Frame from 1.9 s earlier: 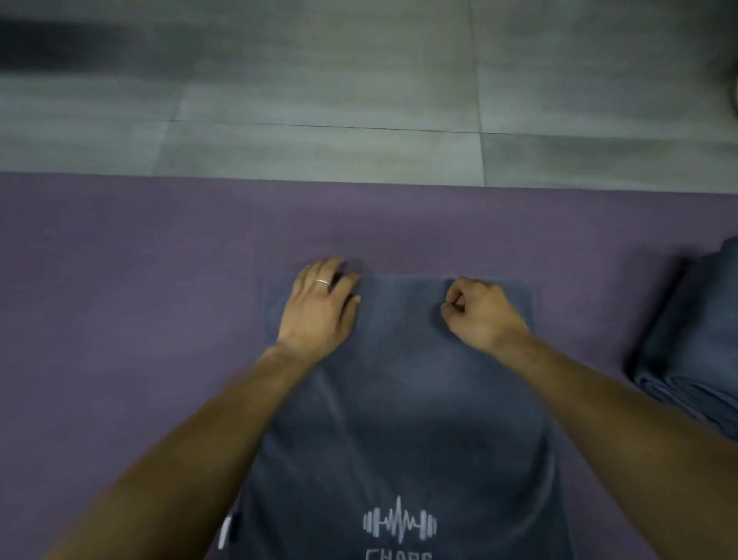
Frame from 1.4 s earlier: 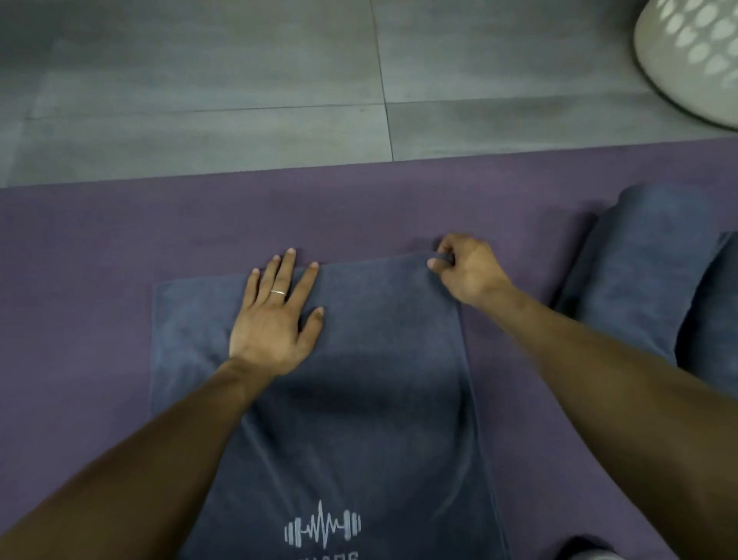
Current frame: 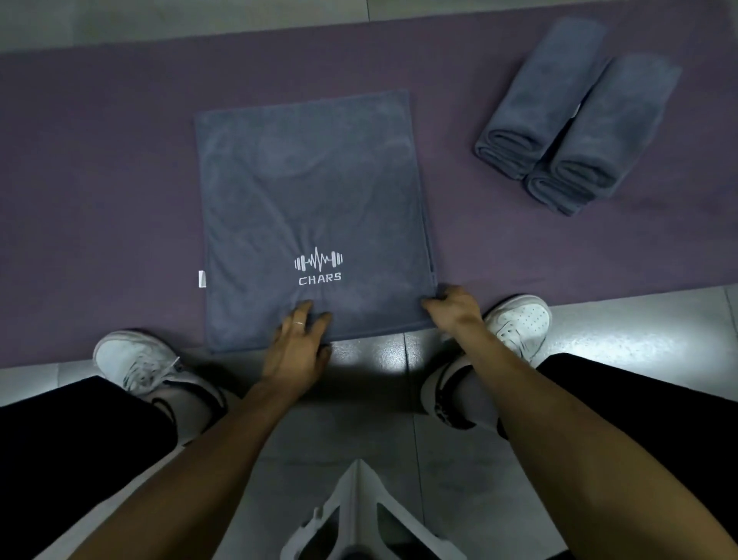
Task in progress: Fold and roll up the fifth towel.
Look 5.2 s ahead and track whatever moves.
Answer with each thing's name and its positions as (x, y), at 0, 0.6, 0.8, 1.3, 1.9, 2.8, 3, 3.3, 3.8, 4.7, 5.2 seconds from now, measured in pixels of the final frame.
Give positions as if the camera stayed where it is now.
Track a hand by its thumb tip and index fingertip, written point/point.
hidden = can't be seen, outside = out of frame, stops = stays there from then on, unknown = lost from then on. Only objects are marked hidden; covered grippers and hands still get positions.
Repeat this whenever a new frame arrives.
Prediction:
gray-blue towel with CHARS logo: (314, 222) (317, 219) (317, 219) (317, 264) (314, 257) (329, 222) (328, 223) (329, 224) (334, 217) (266, 298) (252, 44)
left hand: (329, 349)/(325, 314) (273, 346)/(281, 310) (248, 346)/(252, 323) (212, 379)/(242, 342) (186, 255)/(204, 234) (249, 170)/(246, 166) (295, 170)/(285, 165) (330, 176)/(328, 158) (389, 166)/(392, 159) (4, 116)/(15, 107) (86, 3)/outside
right hand: (422, 301)/(424, 300) (428, 332)/(426, 301) (445, 320)/(437, 299) (462, 340)/(452, 326) (431, 231)/(446, 221) (405, 157)/(407, 155) (397, 161)/(398, 160) (405, 163)/(423, 150) (404, 202)/(415, 192) (360, 61)/(388, 88) outside

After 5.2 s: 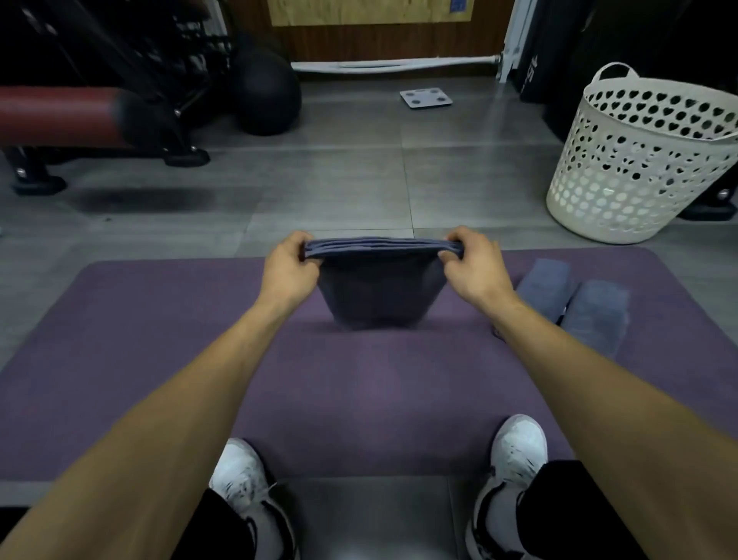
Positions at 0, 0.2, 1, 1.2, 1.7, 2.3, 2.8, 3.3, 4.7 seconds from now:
gray-blue towel with CHARS logo: (382, 277) (389, 283) (394, 388) (394, 401) (398, 405) (392, 399) (391, 387) (392, 368) (395, 370)
left hand: (315, 260)/(320, 252) (319, 321)/(330, 312) (352, 337)/(353, 338) (355, 329)/(353, 334) (369, 338)/(352, 316) (374, 396)/(376, 370) (356, 387)/(359, 374) (363, 334)/(353, 339) (373, 344)/(369, 322)
right hand: (447, 251)/(444, 249) (452, 312)/(448, 307) (440, 340)/(439, 341) (433, 328)/(433, 331) (430, 330)/(439, 328) (424, 399)/(420, 374) (434, 391)/(427, 379) (436, 327)/(438, 339) (398, 336)/(381, 319)

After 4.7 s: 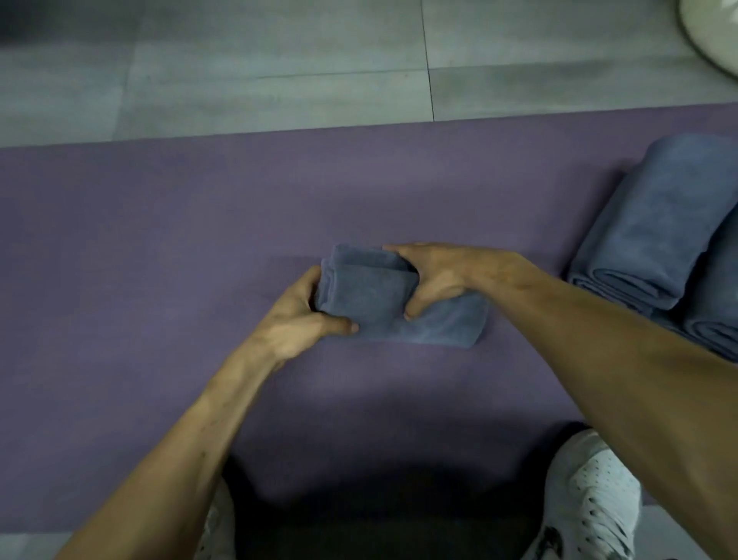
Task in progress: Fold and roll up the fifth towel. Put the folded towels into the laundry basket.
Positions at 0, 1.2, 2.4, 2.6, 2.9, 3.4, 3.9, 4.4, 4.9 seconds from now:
gray-blue towel with CHARS logo: (394, 298) (596, 191) (545, 240) (545, 240) (545, 240) (545, 240) (545, 240) (545, 240) (571, 263)
white perforated laundry basket: (713, 32) (713, 32) (713, 32) (713, 32) (713, 32) outside outside outside outside
left hand: (358, 334)/(351, 285) (717, 202)/(676, 174) outside outside outside outside outside outside (730, 211)/(657, 212)
right hand: (406, 315)/(374, 272) outside outside outside outside outside outside outside outside

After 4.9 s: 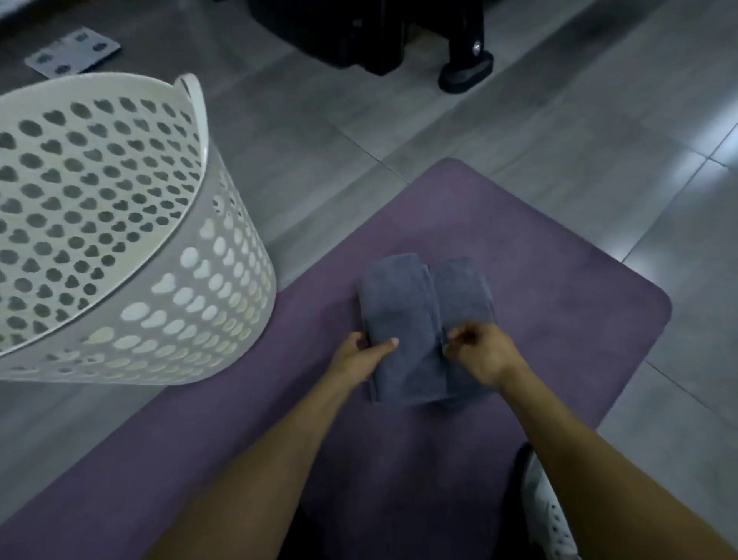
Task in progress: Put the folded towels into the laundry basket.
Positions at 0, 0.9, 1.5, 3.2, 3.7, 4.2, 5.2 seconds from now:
gray-blue towel with CHARS logo: (404, 327) (397, 316) (468, 355) (186, 247) (190, 266) (180, 260) (180, 260)
folded gray-blue towel: (368, 323) (380, 321) (391, 320) hidden (76, 289) outside outside
folded gray-blue towel: (464, 306) (464, 306) (464, 306) (464, 306) (464, 306) (464, 306) (458, 320)
left hand: (402, 338)/(379, 344) (405, 361)/(399, 342) (399, 349)/(362, 341) unknown
right hand: (446, 350)/(449, 346) (430, 337)/(415, 354) (478, 383)/(482, 354) (75, 185)/(99, 184) (149, 215)/(173, 217) (57, 187)/(21, 177) (470, 375)/(467, 372)

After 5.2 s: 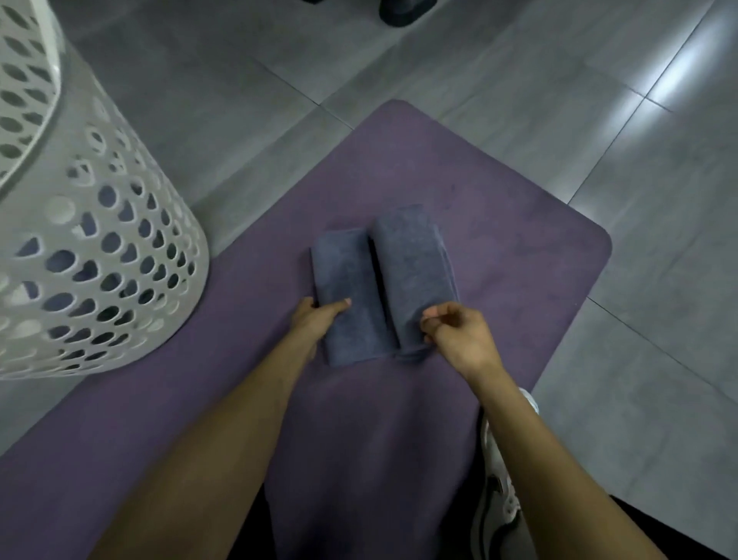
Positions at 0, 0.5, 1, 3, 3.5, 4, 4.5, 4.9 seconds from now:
folded gray-blue towel: (351, 296) (343, 305) (329, 323) outside outside (31, 281) (70, 285) (25, 250)
folded gray-blue towel: (413, 275) (415, 280) (406, 282) outside (21, 173) (53, 200) (114, 231) (130, 232)
left hand: (356, 296)/(332, 302) (359, 311)/(333, 307) (336, 335)/(319, 325) unknown
right hand: (425, 327)/(421, 323) (408, 286)/(433, 280) (399, 288)/(425, 280) unknown

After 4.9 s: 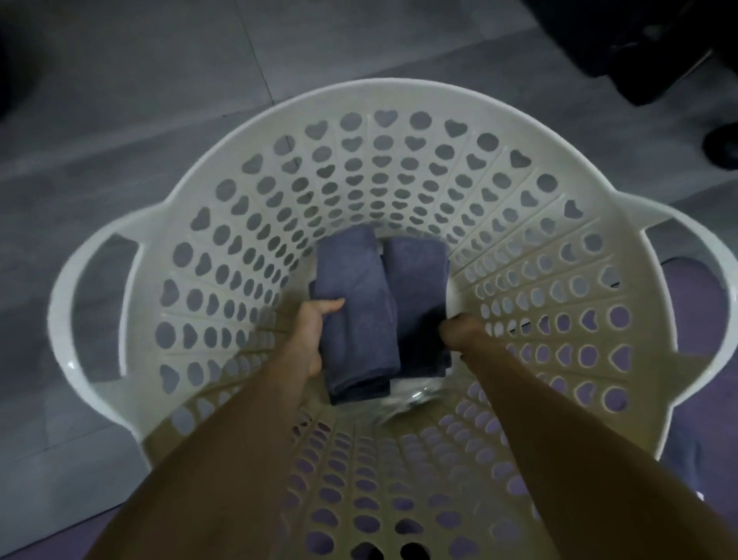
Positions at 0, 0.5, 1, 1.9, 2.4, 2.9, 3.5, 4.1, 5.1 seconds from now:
folded gray-blue towel: (356, 309) (352, 327) (350, 326) (352, 302) stops
folded gray-blue towel: (415, 305) (411, 306) (408, 299) (466, 348) stops
folded gray-blue towel: (683, 456) (683, 456) (683, 456) (683, 456) (683, 456) (667, 498) outside outside (425, 269)
left hand: (351, 301)/(357, 307) (367, 339)/(361, 344) (350, 338)/(353, 341) (431, 354)/(449, 339) outside outside outside outside (439, 268)/(424, 272)
right hand: (440, 326)/(450, 329) (414, 321)/(419, 314) (417, 338)/(411, 312) (559, 368)/(547, 342) (704, 529)/(707, 536) (656, 543)/(685, 536) outside outside (547, 340)/(547, 350)

